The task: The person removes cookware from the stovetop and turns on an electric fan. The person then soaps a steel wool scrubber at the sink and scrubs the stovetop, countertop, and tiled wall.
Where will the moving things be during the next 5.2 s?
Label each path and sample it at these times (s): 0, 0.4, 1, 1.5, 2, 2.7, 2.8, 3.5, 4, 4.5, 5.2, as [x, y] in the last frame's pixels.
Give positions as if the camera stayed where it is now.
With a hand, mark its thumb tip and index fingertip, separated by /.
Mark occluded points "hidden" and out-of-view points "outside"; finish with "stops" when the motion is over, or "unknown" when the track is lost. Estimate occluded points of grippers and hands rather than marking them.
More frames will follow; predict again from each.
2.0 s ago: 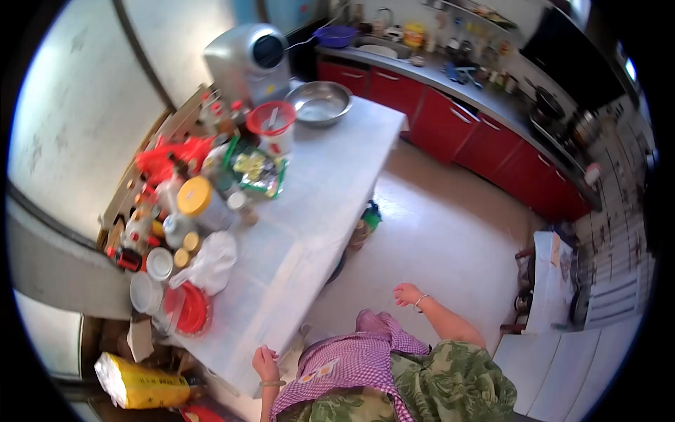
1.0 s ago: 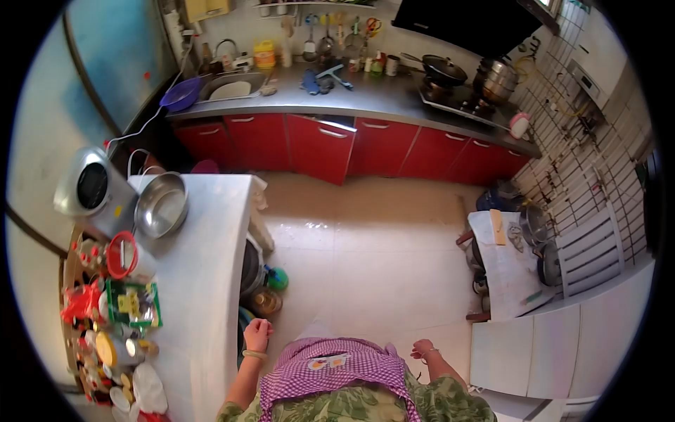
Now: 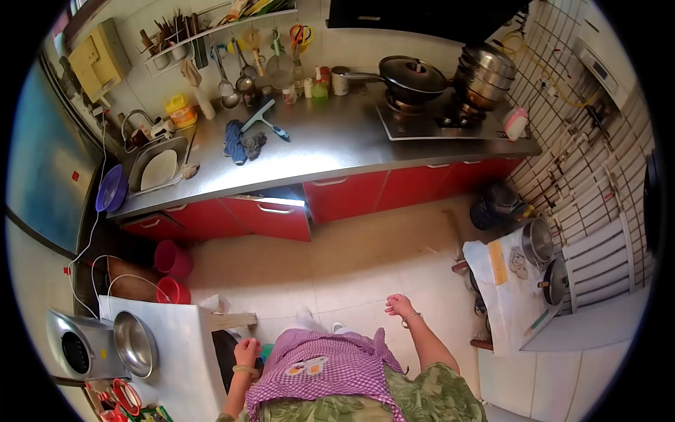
steel wool scrubber: [254, 143] [254, 143] [251, 148] [282, 157] [392, 156] [420, 123] [418, 126] [424, 128] stops
wok with steel lid: [412, 79] [412, 79] [412, 79] [412, 79] [412, 79] [412, 79] [412, 79] [412, 79] [410, 77] [406, 75] [346, 81]
left hand: [257, 341]/[257, 343] [244, 268]/[247, 272] [226, 257]/[229, 260] [235, 275]/[235, 279] [251, 229]/[253, 233] [293, 212]/[294, 215] [294, 205]/[296, 210] [347, 69]/[346, 75] [371, 77]/[373, 89] [399, 81]/[394, 86] [375, 98]/[380, 107]
right hand: [389, 303]/[387, 301] [380, 264]/[379, 265] [247, 146]/[242, 132] [272, 146]/[274, 146] [386, 149]/[397, 137] [417, 125]/[424, 112] [420, 125]/[427, 111] [364, 76]/[360, 77] [372, 79]/[370, 81] [379, 87]/[378, 88] [372, 117]/[374, 118]

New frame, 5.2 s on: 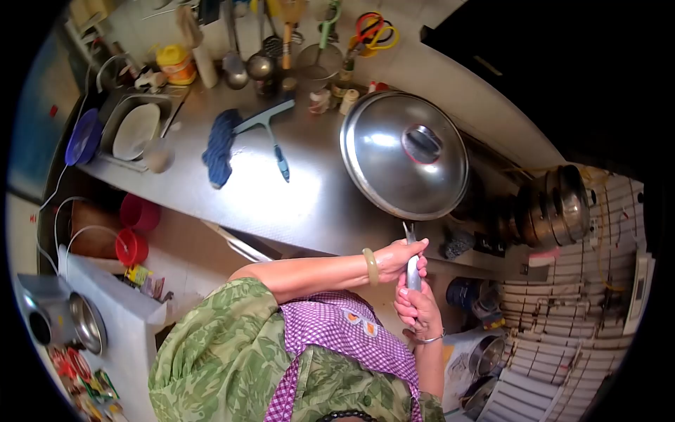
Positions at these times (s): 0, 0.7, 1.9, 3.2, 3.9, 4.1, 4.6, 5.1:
wok with steel lid: [404, 155] [249, 192] [213, 138] [213, 138] [213, 138] [213, 138] [213, 138] hidden
tiered steel steamer pot: [553, 207] [553, 207] [553, 207] [553, 207] [558, 204] [561, 203] [562, 207] [569, 236]
left hand: [427, 239]/[425, 256] [310, 243]/[310, 251] [245, 211]/[251, 220] [467, 199]/[466, 200] [557, 181]/[551, 195] [568, 191]/[561, 201] [567, 198]/[561, 201] [571, 209]/[563, 207]
right hand: [402, 289]/[404, 284] [317, 285]/[319, 278] [450, 237]/[461, 229] [521, 283]/[516, 279] [572, 222]/[566, 217] [569, 214]/[563, 210] [572, 216]/[569, 215] [581, 254]/[579, 252]

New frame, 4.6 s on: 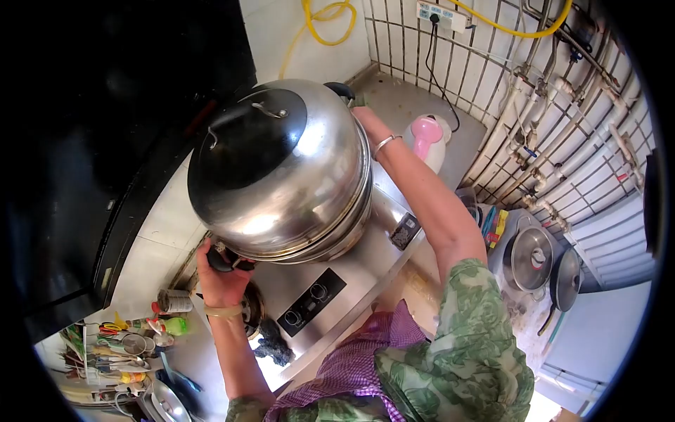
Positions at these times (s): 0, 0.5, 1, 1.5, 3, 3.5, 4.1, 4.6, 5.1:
tiered steel steamer pot: [282, 172] [320, 208] [459, 381] [517, 399] [543, 365] stops
left hand: [206, 238]/[227, 230] [191, 285]/[209, 270] [346, 404]/[344, 415] [494, 399]/[495, 396] [532, 352]/[527, 349] [428, 367]/[425, 371] [393, 395]/[390, 395] outside outside
right hand: [341, 113]/[335, 120] [419, 138]/[411, 141] [539, 351]/[533, 339] [535, 400]/[534, 394] [545, 386]/[544, 383] outside outside outside outside

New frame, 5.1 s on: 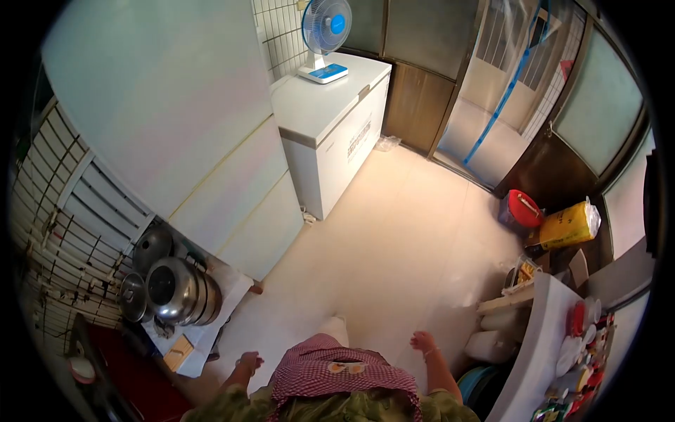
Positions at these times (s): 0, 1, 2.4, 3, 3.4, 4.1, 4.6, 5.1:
blue and white electric fan: [326, 34] [326, 34] [313, 39] [320, 42] [319, 42] [317, 45] stops
left hand: [258, 351]/[261, 353] [338, 263]/[340, 268] [403, 172]/[405, 175] [401, 181]/[402, 185] [418, 198]/[419, 201] [427, 210]/[428, 211] [423, 208]/[424, 208] [435, 212]/[434, 214]
right hand: [415, 332]/[412, 334] [437, 139]/[435, 142] [316, 70]/[312, 64] [325, 68]/[321, 65] [325, 73]/[321, 71] unknown

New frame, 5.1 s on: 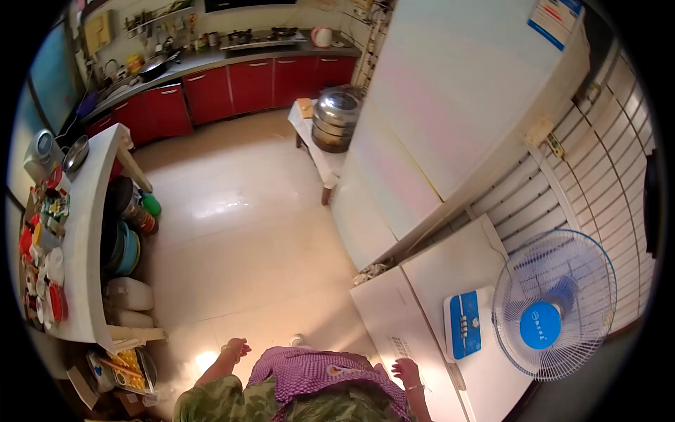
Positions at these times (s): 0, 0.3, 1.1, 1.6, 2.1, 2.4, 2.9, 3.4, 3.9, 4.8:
steel wool scrubber: hidden hidden hidden [243, 40] [243, 40] [243, 40] [243, 40] [241, 40] [251, 18] [223, 40]
left hand: [245, 341]/[247, 342] [228, 342]/[230, 341] [206, 307]/[204, 305] [184, 216]/[184, 219] [193, 142]/[193, 146] [190, 142]/[187, 146] [200, 80]/[198, 81] [209, 51]/[206, 49] stops
right hand: [401, 361]/[398, 361] [377, 326]/[375, 326] [310, 207]/[309, 210] [284, 163]/[285, 167] [277, 125]/[277, 127] [263, 86]/[264, 88] [243, 40]/[243, 38] [240, 40]/[240, 38] [248, 19]/[250, 15] [226, 40]/[223, 39]

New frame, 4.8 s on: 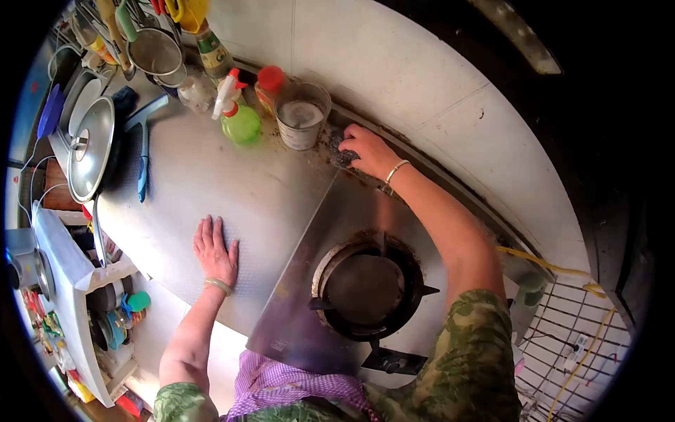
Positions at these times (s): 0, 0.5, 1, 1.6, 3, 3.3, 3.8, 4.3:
steel wool scrubber: [342, 150] [374, 169] [468, 215] hidden [423, 302] [428, 286] [442, 304] [368, 206]
left hand: [235, 244]/[218, 220] [234, 243]/[218, 219] [235, 243]/[222, 222] [233, 241]/[217, 222] [226, 322]/[222, 306] [259, 318]/[259, 319] [258, 318]/[259, 323] [258, 319]/[258, 325]
right hand: [353, 165]/[342, 149] [380, 177]/[375, 164] [484, 214]/[490, 197] [479, 371]/[479, 367] [431, 303]/[443, 290] [443, 283]/[449, 275] [450, 300]/[457, 295] [368, 201]/[367, 188]

